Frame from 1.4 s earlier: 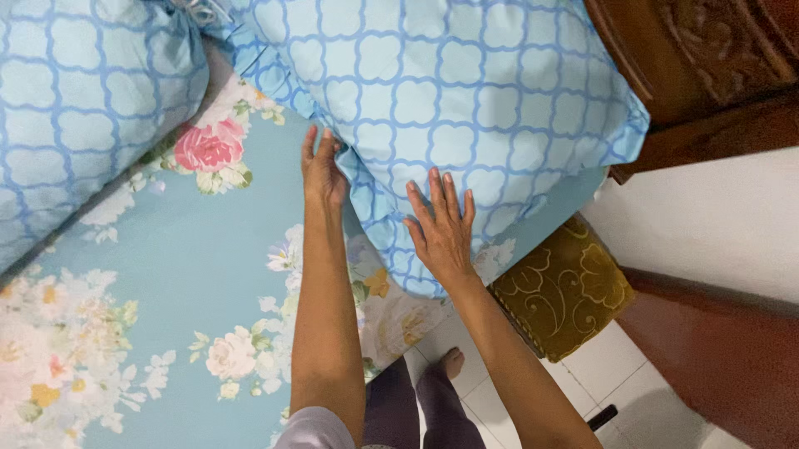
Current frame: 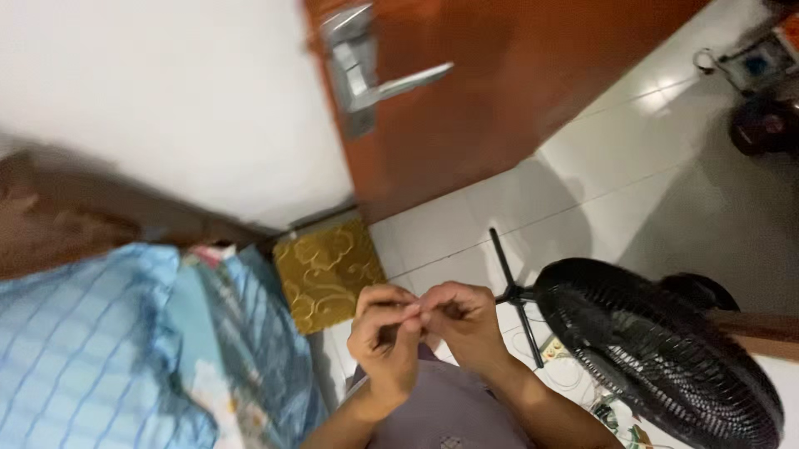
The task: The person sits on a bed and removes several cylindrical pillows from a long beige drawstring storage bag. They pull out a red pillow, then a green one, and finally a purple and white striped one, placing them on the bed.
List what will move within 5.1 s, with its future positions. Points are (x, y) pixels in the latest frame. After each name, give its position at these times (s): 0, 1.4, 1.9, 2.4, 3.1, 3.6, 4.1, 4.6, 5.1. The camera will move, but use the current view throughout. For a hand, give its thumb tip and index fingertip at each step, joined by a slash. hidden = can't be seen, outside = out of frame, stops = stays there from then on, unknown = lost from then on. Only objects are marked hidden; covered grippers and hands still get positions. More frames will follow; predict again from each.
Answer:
left hand: (421, 311)/(417, 303) outside outside outside outside outside outside outside outside
right hand: (420, 311)/(420, 311) outside outside outside outside outside outside outside outside

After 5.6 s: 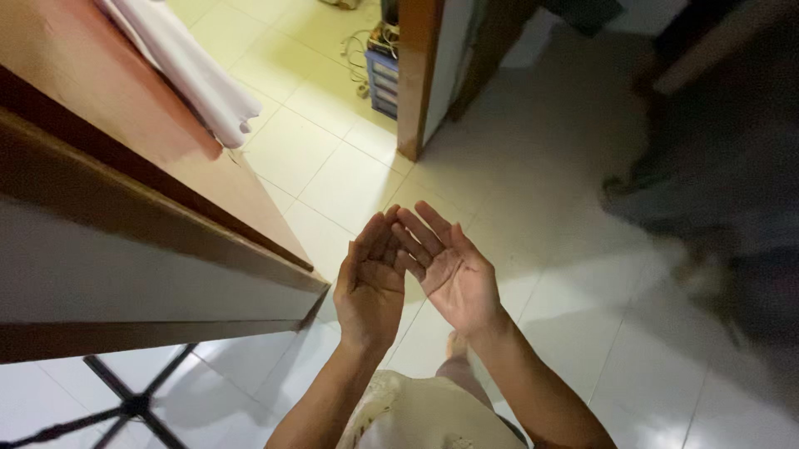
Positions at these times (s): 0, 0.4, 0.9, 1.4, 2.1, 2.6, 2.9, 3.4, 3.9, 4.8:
left hand: (349, 245)/(381, 217) (344, 148)/(357, 118) outside outside outside outside outside outside outside outside
right hand: (458, 222)/(418, 206) (424, 101)/(387, 99) outside outside outside outside outside outside outside outside

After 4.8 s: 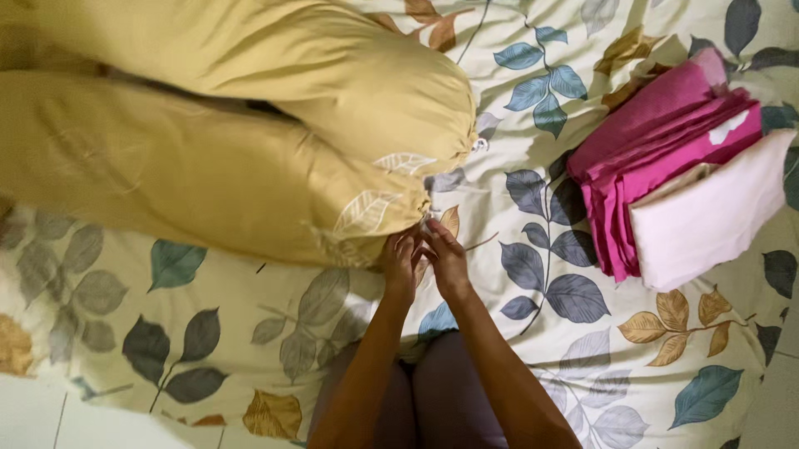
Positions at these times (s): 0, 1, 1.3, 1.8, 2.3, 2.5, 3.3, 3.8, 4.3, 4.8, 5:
beige drawstring bolster cover: (200, 168) (230, 181) (201, 193) (196, 230) (210, 234) (217, 234) (215, 242) (226, 234) stops
left hand: (410, 239)/(409, 228) (375, 295)/(374, 290) (332, 354)/(334, 347) (341, 379)/(343, 368) (360, 402)/(354, 390) (369, 400)/(368, 393) (369, 397)/(367, 392) (368, 400)/(367, 397) (370, 398)/(369, 398) (378, 403)/(377, 397) (377, 404)/(377, 399)
right hand: (435, 233)/(430, 221) (381, 310)/(380, 297) (347, 390)/(350, 376) (365, 415)/(370, 410) (377, 395)/(379, 390) (386, 397)/(388, 392) (402, 388)/(399, 384) (382, 408)/(387, 400) (409, 391)/(411, 391) (401, 399)/(398, 392) (397, 395)/(393, 390)

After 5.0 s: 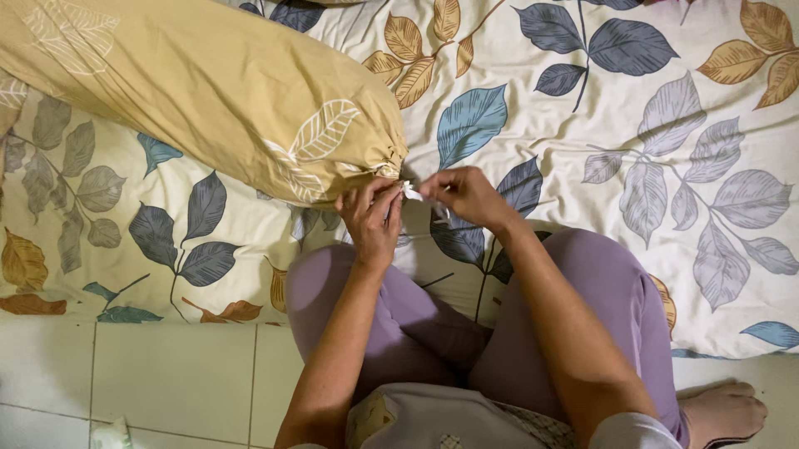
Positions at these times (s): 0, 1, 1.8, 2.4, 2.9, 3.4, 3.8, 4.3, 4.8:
left hand: (400, 194)/(399, 185) (398, 206)/(394, 200) (403, 207)/(398, 198) (406, 209)/(402, 201) (404, 209)/(400, 200) (404, 204)/(399, 195) (403, 208)/(400, 198) (408, 208)/(400, 194) (396, 214)/(394, 208)
right hand: (426, 192)/(420, 188) (410, 199)/(406, 190) (414, 198)/(413, 188) (415, 200)/(414, 193) (416, 197)/(419, 187) (415, 196)/(416, 188) (413, 199)/(411, 191) (416, 191)/(418, 187) (408, 199)/(402, 187)

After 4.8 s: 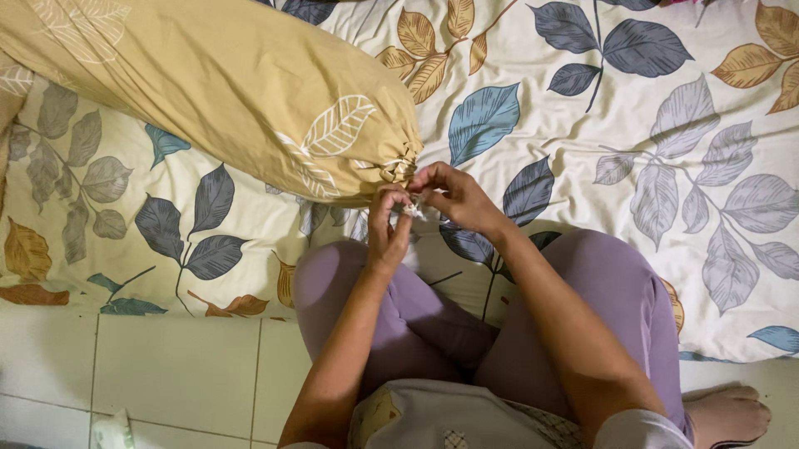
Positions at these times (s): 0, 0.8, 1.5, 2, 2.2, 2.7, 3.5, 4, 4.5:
beige drawstring bolster cover: (218, 80) (222, 78) (235, 73) (232, 67) (239, 64) (228, 71) (229, 80) (224, 71) (237, 75)
red cylindrical pillow: hidden hidden hidden hidden hidden hidden (391, 163) (384, 157) (410, 175)
left hand: (407, 211)/(406, 205) (408, 198)/(407, 191) (408, 184)/(399, 173) (398, 184)/(389, 180) (400, 187)/(394, 185) (396, 180)/(392, 182) (360, 149)/(357, 145) (331, 149)/(324, 145) (316, 171)/(308, 152)
right hand: (421, 196)/(414, 184) (456, 165)/(459, 153) (400, 183)/(406, 164) (401, 166)/(403, 164) (412, 172)/(424, 166) (414, 161)/(413, 145) (398, 177)/(401, 170) (373, 148)/(413, 111) (458, 158)/(471, 140)

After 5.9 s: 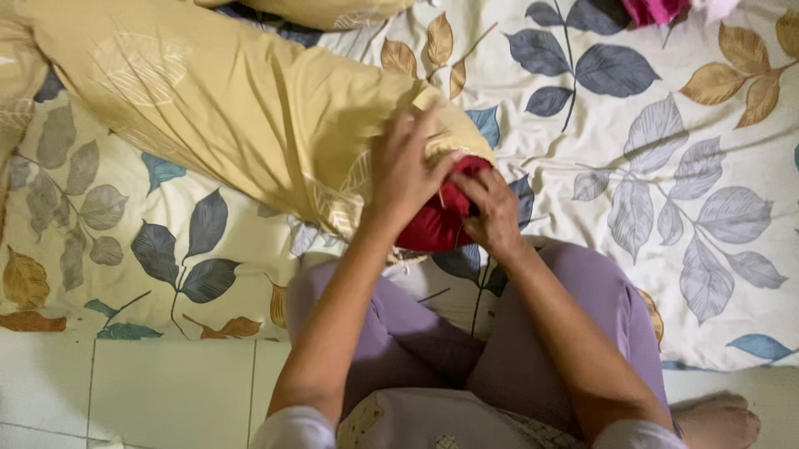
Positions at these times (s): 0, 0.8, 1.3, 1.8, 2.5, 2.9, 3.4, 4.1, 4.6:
beige drawstring bolster cover: (256, 110) (243, 106) (238, 111) (228, 79) (231, 64) (301, 44) (297, 55) (244, 117) (247, 123)
red cylindrical pillow: (439, 212) (450, 163) (448, 165) (449, 157) (454, 146) (474, 156) (477, 141) (523, 158) (532, 151)
left hand: (444, 156)/(431, 114) (418, 213)/(429, 200) (428, 254)/(427, 237) (354, 157)/(345, 148) (342, 121)/(329, 63) (382, 171)/(369, 137) (364, 160)/(360, 145) (409, 97)/(393, 79) (378, 134)/(378, 116)
right hand: (464, 205)/(454, 173) (477, 186)/(459, 165) (473, 196)/(458, 177) (526, 149)/(520, 141) (452, 154)/(456, 118) (508, 105)/(531, 93) (460, 150)/(454, 135) (460, 172)/(466, 121) (512, 111)/(492, 108)

